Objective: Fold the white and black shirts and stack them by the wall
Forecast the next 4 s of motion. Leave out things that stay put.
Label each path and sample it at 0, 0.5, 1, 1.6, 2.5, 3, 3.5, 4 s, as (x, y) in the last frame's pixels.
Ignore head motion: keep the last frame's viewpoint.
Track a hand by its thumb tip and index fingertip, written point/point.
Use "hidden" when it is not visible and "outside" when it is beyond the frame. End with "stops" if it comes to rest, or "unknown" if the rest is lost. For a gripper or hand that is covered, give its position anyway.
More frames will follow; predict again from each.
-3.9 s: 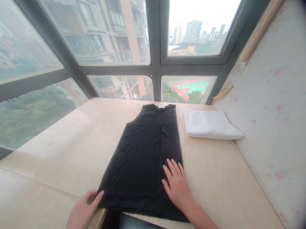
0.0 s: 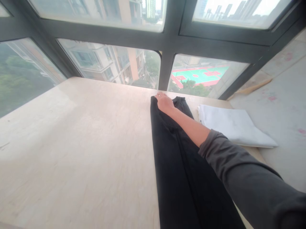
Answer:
black sleeveless shirt: (182, 162) (186, 168) (189, 175) (191, 168) (192, 172) (191, 173) outside (187, 167)
right hand: (159, 101)/(154, 98) (164, 136)/(158, 133) (179, 161)/(172, 157) outside outside outside outside (212, 157)/(207, 149)

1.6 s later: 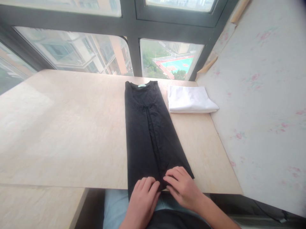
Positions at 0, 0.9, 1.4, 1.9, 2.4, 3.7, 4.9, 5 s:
black sleeveless shirt: (152, 132) (151, 134) (152, 136) (152, 154) (150, 133) (148, 129) (149, 145) (149, 147)
left hand: (156, 190)/(160, 187) (152, 196)/(154, 187) (139, 196)/(149, 187) (112, 203)/(115, 186) (130, 129)/(131, 123) (151, 149)/(148, 135) (146, 168)/(149, 155) (143, 179)/(145, 168)
right hand: (170, 186)/(164, 181) (178, 188)/(170, 180) (183, 190)/(175, 178) (199, 190)/(189, 186) (170, 124)/(167, 119) unknown

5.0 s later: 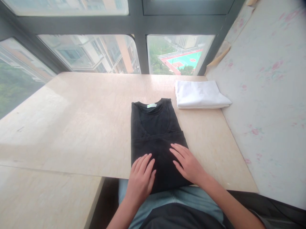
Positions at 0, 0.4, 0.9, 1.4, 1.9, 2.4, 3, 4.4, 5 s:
black sleeveless shirt: (158, 141) (159, 144) (160, 155) (154, 133) (153, 133) (154, 131) (153, 135) (153, 130) (152, 138)
left hand: (153, 171)/(155, 160) (141, 192)/(150, 185) (130, 202)/(138, 198) (134, 117)/(134, 118) (134, 117)/(134, 119) (134, 115)/(134, 116) (132, 119)/(133, 120) (144, 132)/(140, 122) (129, 141)/(134, 142)
right hand: (176, 161)/(169, 150) (193, 184)/(186, 175) (209, 186)/(204, 183) (169, 109)/(169, 107) (171, 113)/(172, 112) (172, 112)/(172, 110) (171, 113)/(171, 111) (164, 124)/(164, 116) (175, 138)/(176, 142)

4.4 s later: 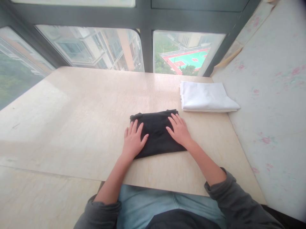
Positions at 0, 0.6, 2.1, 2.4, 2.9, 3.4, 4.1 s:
black sleeveless shirt: (157, 134) (156, 143) (214, 85) (207, 92) stops
left hand: (147, 135)/(143, 124) (132, 145)/(136, 145) (197, 83)/(195, 84) (191, 98)/(188, 98) (182, 121)/(180, 128) (168, 133)/(165, 142) (166, 133)/(164, 141)
right hand: (168, 127)/(168, 118) (180, 142)/(180, 147) (242, 91)/(241, 86) (234, 102)/(234, 97) (189, 121)/(191, 130) (169, 134)/(173, 143) (169, 133)/(171, 142)

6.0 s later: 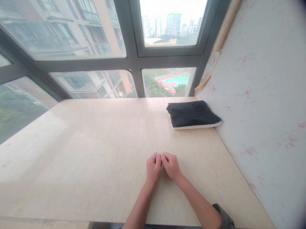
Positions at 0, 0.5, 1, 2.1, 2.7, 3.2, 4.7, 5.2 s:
black sleeveless shirt: (192, 114) (192, 114) (192, 114) (190, 114) (189, 114) (188, 113) (126, 208) (86, 145)
right hand: (161, 154)/(165, 164) (161, 154)/(165, 164) (188, 121)/(184, 121) (192, 115)/(189, 115) (194, 117)/(192, 119) (195, 110)/(195, 110) (115, 140)/(111, 141) (35, 31)/(60, 46)

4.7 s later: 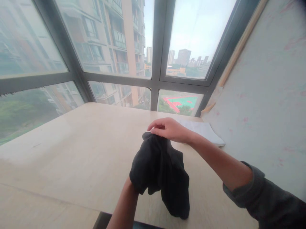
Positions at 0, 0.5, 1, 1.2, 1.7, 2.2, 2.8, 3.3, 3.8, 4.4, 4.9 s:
black sleeveless shirt: (162, 170) (127, 133) (108, 157) (113, 158) (113, 151) (113, 144) (109, 151) (100, 158) stops
white shirt: (203, 132) (203, 132) (203, 132) (203, 132) (203, 132) (205, 124) (208, 120) (209, 111) (184, 140) (172, 140) (163, 133)
right hand: (153, 131)/(149, 132) (141, 72)/(141, 76) (130, 102)/(126, 104) (166, 123)/(162, 123) (203, 135)/(197, 131) (197, 133)/(195, 132) (202, 128)/(198, 128) (218, 97)/(212, 97) (195, 100)/(193, 101) (169, 113)/(166, 114) (189, 83)/(187, 83)

